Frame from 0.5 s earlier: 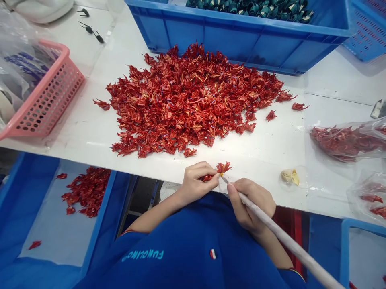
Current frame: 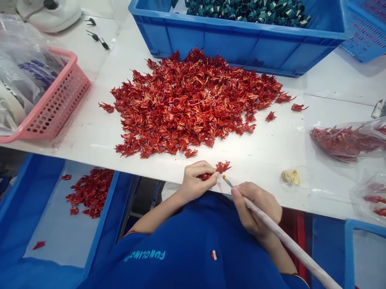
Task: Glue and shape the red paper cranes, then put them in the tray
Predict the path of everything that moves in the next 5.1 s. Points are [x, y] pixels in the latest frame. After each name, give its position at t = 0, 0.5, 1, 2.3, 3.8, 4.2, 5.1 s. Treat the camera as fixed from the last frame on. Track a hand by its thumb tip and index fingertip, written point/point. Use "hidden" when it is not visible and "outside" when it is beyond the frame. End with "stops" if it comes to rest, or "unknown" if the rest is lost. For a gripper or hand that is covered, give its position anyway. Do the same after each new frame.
white-handled glue brush: [276, 230] [275, 179] [261, 171] [272, 176] [272, 176] [272, 176] [285, 200]
red paper crane: [223, 166] [220, 169] [89, 180] hidden hidden hidden hidden
small bunch of red paper cranes: [206, 176] [201, 177] [94, 195] hidden hidden hidden hidden
red paper crane: [191, 153] [191, 153] [191, 153] [198, 152] [223, 171] [222, 169] [220, 162]
left hand: [219, 172]/[218, 179] [218, 174]/[215, 180] [92, 186]/[101, 184] [196, 156]/[195, 157] [223, 175]/[219, 179] [224, 174]/[217, 175] [220, 164]/[215, 168]
right hand: [233, 187]/[232, 191] [272, 178]/[282, 163] [256, 170]/[260, 155] [221, 168]/[218, 166] [222, 178]/[233, 175] [234, 170]/[242, 163] [278, 167]/[269, 165]

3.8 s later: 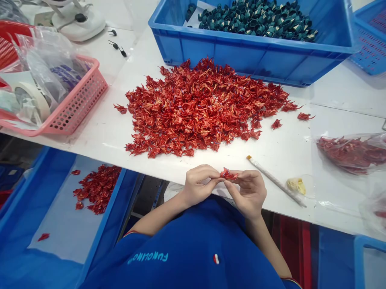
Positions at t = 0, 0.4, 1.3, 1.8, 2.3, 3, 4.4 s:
white-handled glue brush: [276, 181] [276, 181] [290, 207] [289, 215] [274, 224] [268, 223] [273, 224]
red paper crane: [227, 174] [227, 172] [225, 165] [225, 166] stops
left hand: [228, 178]/[223, 182] [228, 177]/[222, 178] [225, 167]/[220, 171] [227, 171]/[221, 171] [221, 171]/[222, 175] [223, 172]/[222, 175] [226, 173]/[222, 176]
right hand: [226, 181]/[237, 179] [239, 174]/[246, 168] [283, 173]/[274, 171] [245, 176]/[246, 181] [233, 179]/[234, 188] [234, 179]/[235, 188] [235, 178]/[237, 190]

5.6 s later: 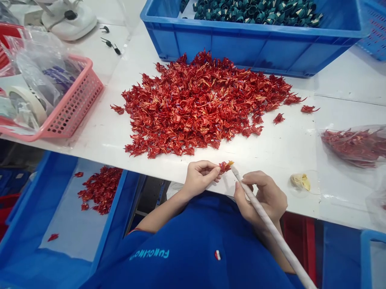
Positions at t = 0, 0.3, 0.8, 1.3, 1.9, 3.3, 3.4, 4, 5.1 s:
white-handled glue brush: [270, 224] [258, 230] [261, 231] [272, 230] [268, 227] [270, 178] [272, 178] [272, 183] [272, 183]
red paper crane: [226, 166] [226, 166] [225, 166] [225, 166] [226, 167] [222, 166] [219, 166] [203, 166] [208, 184]
left hand: [227, 169]/[221, 173] [227, 169]/[220, 173] [226, 170]/[221, 173] [225, 167]/[220, 172] [226, 169]/[221, 173] [221, 166]/[217, 169] [218, 164]/[214, 168] [200, 166]/[195, 159] [222, 174]/[219, 179]
right hand: [236, 184]/[241, 186] [230, 185]/[232, 195] [230, 185]/[232, 197] [236, 188]/[239, 198] [232, 181]/[234, 190] [264, 174]/[269, 162] [267, 173]/[266, 165] [214, 145]/[212, 134] [226, 181]/[231, 177]

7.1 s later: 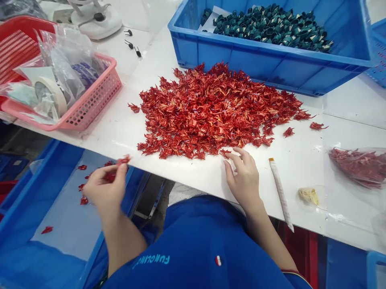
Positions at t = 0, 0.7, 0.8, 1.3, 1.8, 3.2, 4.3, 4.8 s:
red paper crane: [226, 153] [232, 166] [232, 169] [236, 173] [235, 176] [213, 174] [212, 187] [210, 186]
red paper crane: hidden hidden hidden hidden hidden [236, 174] [233, 179] [229, 178]
right hand: [226, 162]/[223, 156] [237, 166]/[233, 164] [237, 168]/[234, 166] [233, 179]/[237, 177] [235, 181]/[239, 180] [239, 178]/[241, 163] [232, 185]/[237, 183] [227, 183]/[243, 177]

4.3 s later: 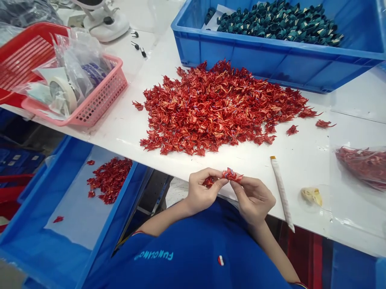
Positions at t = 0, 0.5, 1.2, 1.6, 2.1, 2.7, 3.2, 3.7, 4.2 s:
red paper crane: [231, 175] [227, 173] [216, 154] [214, 152] [218, 162] [212, 158] [219, 165] [223, 172] [218, 165]
red paper crane: hidden hidden [241, 135] [239, 149] [234, 152] [232, 152] [240, 159] [247, 164] [239, 163]
left hand: [229, 178]/[224, 180] [225, 177]/[222, 182] [216, 154]/[215, 146] [235, 154]/[230, 154] [232, 148]/[226, 159] [231, 155]/[227, 160] [236, 161]/[233, 163] [238, 167]/[241, 170] [239, 164]/[231, 171]
right hand: [230, 180]/[234, 179] [225, 178]/[242, 173] [234, 137]/[238, 128] [230, 154]/[239, 144] [232, 158]/[239, 147] [232, 157]/[236, 156] [239, 165]/[243, 162] [247, 167]/[263, 162] [276, 173]/[272, 166]

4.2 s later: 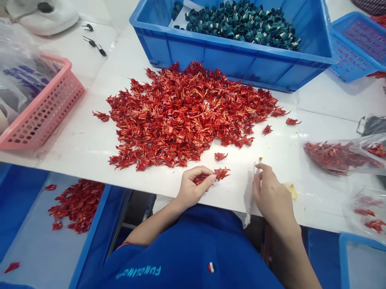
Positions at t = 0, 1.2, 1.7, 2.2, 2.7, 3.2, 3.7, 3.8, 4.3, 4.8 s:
white-handled glue brush: [266, 189] [257, 232] [266, 233] [271, 233] [270, 233] [275, 232] [265, 196] [271, 203] hidden hidden
red paper crane: [200, 178] [204, 184] [204, 185] [202, 183] [203, 184] [201, 182] [196, 186] [193, 185] [188, 183] [190, 181]
red paper crane: [221, 173] [222, 174] [222, 175] [223, 176] [223, 177] [222, 176] [209, 175] [206, 176] [196, 175] [202, 181]
red paper crane: [220, 156] [220, 156] [220, 156] [220, 156] [220, 156] [220, 156] [220, 156] [220, 156] [220, 156] [224, 174]
left hand: [220, 175]/[214, 182] [218, 178]/[219, 184] [217, 178]/[219, 185] [217, 179]/[217, 185] [217, 180]/[218, 186] [217, 179]/[217, 185] [206, 173]/[200, 179] [203, 173]/[196, 178] [193, 168]/[200, 166] [209, 180]/[208, 175]
right hand: [256, 176]/[253, 168] [225, 184]/[231, 196] [224, 185]/[231, 197] [229, 192]/[238, 204] [225, 190]/[232, 201] [232, 191]/[237, 198] [274, 187]/[273, 178] [267, 184]/[264, 178] [229, 165]/[221, 155] [225, 177]/[217, 159]

